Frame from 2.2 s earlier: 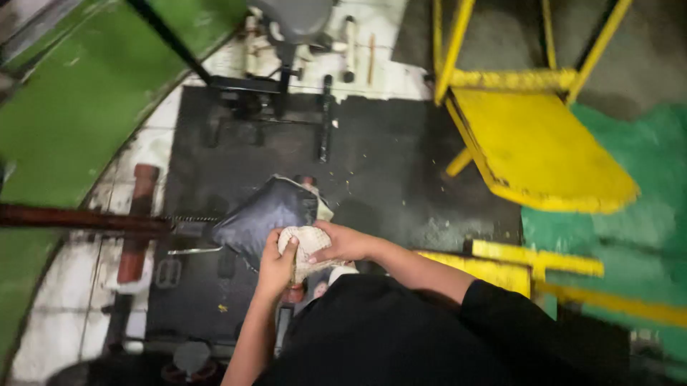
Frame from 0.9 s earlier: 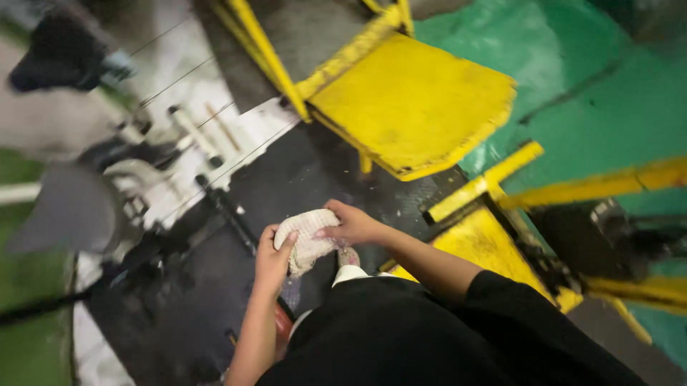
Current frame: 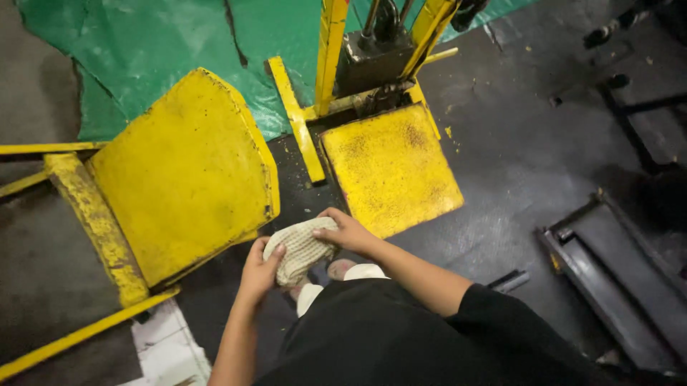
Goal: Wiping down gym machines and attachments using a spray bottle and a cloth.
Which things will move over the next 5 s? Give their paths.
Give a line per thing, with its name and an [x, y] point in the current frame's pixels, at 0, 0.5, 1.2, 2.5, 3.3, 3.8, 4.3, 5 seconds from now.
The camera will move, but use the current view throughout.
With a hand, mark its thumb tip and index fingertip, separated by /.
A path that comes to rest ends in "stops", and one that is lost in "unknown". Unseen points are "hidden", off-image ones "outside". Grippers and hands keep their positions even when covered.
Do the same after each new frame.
cream knitted cleaning cloth: [302, 249] [328, 215] [372, 152] outside outside outside outside outside
left hand: [282, 246]/[281, 244] [309, 212]/[302, 208] [356, 144]/[348, 144] outside outside outside outside outside
right hand: [313, 236]/[316, 227] [346, 204]/[344, 190] [390, 151]/[387, 133] outside outside outside outside outside

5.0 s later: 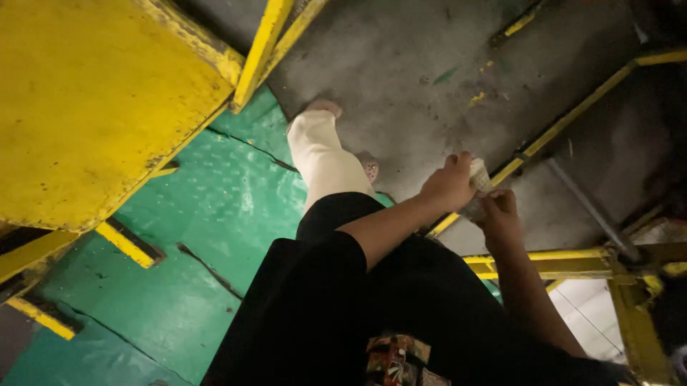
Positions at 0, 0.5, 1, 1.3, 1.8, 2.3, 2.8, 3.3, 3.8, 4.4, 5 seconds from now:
cream knitted cleaning cloth: [477, 182] [518, 175] [569, 126] [557, 94] [535, 36] outside [623, 12] [640, 6] outside [607, 35] [584, 96]
left hand: [472, 188]/[467, 156] [520, 177]/[521, 149] [572, 133]/[572, 104] [567, 77]/[570, 62] outside outside outside outside outside [629, 18]/[630, 19] [594, 77]/[605, 82]
right hand: [483, 199]/[492, 197] [505, 198]/[514, 198] [540, 144]/[550, 150] [535, 120]/[541, 118] [528, 77]/[542, 72] [563, 31]/[571, 40] [595, 40]/[605, 50] [619, 32]/[621, 49] [628, 11]/[638, 25] [592, 54]/[605, 66] [567, 119]/[590, 126]

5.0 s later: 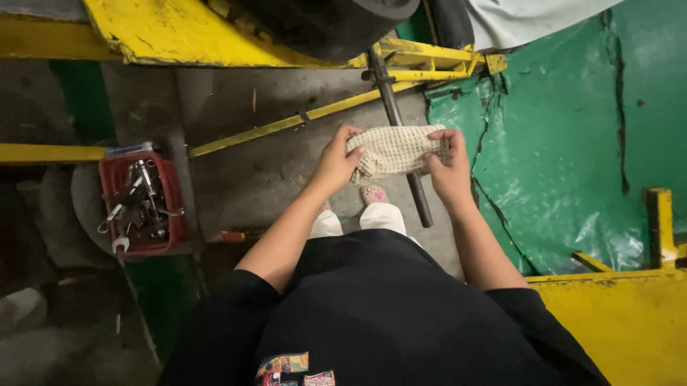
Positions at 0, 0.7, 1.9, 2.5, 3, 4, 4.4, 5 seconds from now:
cream knitted cleaning cloth: [395, 151] [399, 177] outside outside outside outside outside outside
left hand: [363, 148]/[358, 132] [375, 167]/[373, 154] outside outside outside outside outside outside
right hand: [429, 156]/[434, 138] [433, 186]/[440, 169] outside outside outside outside outside outside

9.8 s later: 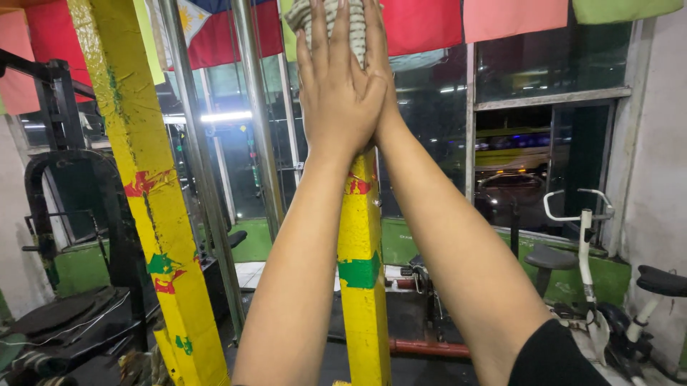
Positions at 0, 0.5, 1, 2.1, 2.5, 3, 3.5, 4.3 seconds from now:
cream knitted cleaning cloth: [335, 45] [336, 53] [346, 57] [333, 87] [339, 88] [340, 97] [341, 113] [348, 154]
left hand: [376, 71]/[342, 8] [375, 84]/[343, 16] [389, 91]/[351, 26] [364, 127]/[340, 62] [373, 124]/[345, 66] [376, 134]/[347, 74] [378, 153]/[351, 94] [382, 198]/[360, 141]
right hand: [339, 49]/outside [338, 53]/[370, 1] [351, 63]/[381, 14] [335, 93]/[365, 38] [341, 93]/[375, 44] [342, 104]/[376, 53] [348, 121]/[377, 73] [355, 168]/[382, 123]

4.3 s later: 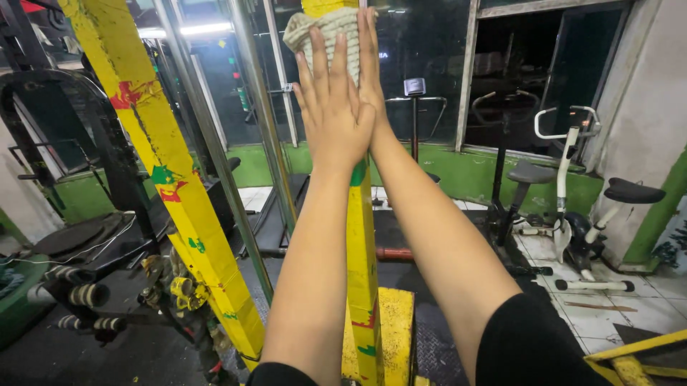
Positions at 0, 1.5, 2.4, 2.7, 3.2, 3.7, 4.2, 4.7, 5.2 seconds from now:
cream knitted cleaning cloth: [330, 54] [342, 133] [346, 149] [346, 155] [349, 168] [347, 187] [350, 194] [352, 207] [352, 220]
left hand: [363, 100]/[340, 39] [368, 176]/[350, 127] [356, 183]/[343, 150] [357, 186]/[345, 155] [358, 201]/[345, 169] [358, 216]/[345, 186] [359, 227]/[347, 196] [358, 237]/[346, 208] [358, 252]/[346, 223]
right hand: [337, 69]/[363, 19] [341, 146]/[370, 103] [363, 163]/[373, 124] [366, 168]/[375, 130] [358, 189]/[375, 150] [354, 207]/[374, 173] [355, 217]/[378, 175] [358, 228]/[378, 183] [359, 238]/[377, 197]

